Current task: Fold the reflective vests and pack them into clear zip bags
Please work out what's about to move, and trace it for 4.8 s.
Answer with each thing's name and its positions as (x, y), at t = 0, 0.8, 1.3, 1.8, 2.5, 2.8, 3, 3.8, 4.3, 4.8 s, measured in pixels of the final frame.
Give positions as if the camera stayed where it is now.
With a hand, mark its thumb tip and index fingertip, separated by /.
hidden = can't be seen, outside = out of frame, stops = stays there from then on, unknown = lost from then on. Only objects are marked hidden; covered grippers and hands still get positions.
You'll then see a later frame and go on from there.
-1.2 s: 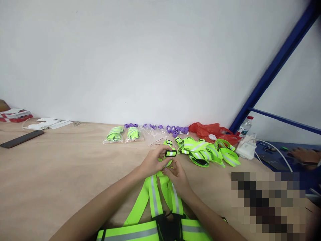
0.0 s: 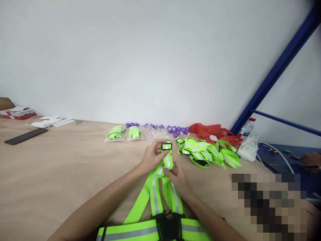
neon green reflective strap vest with black buckle: (160, 202) (159, 202) (156, 199) (156, 201) (153, 199) (155, 196) (154, 196) (158, 196) stops
left hand: (171, 151)/(167, 143) (152, 139)/(150, 135) (143, 137)/(139, 136) (146, 145)/(146, 136) (153, 143)/(155, 136) (156, 143)/(157, 135) (156, 143)/(157, 137) outside/(171, 231) outside/(176, 230) (124, 239)/(132, 210)
right hand: (163, 168)/(166, 163) (158, 175)/(158, 168) (154, 190)/(151, 170) (152, 192)/(149, 174) (152, 190)/(153, 173) (153, 185)/(155, 163) (153, 186)/(149, 169) (150, 192)/(152, 168) (152, 187)/(151, 169) outside/(220, 213)

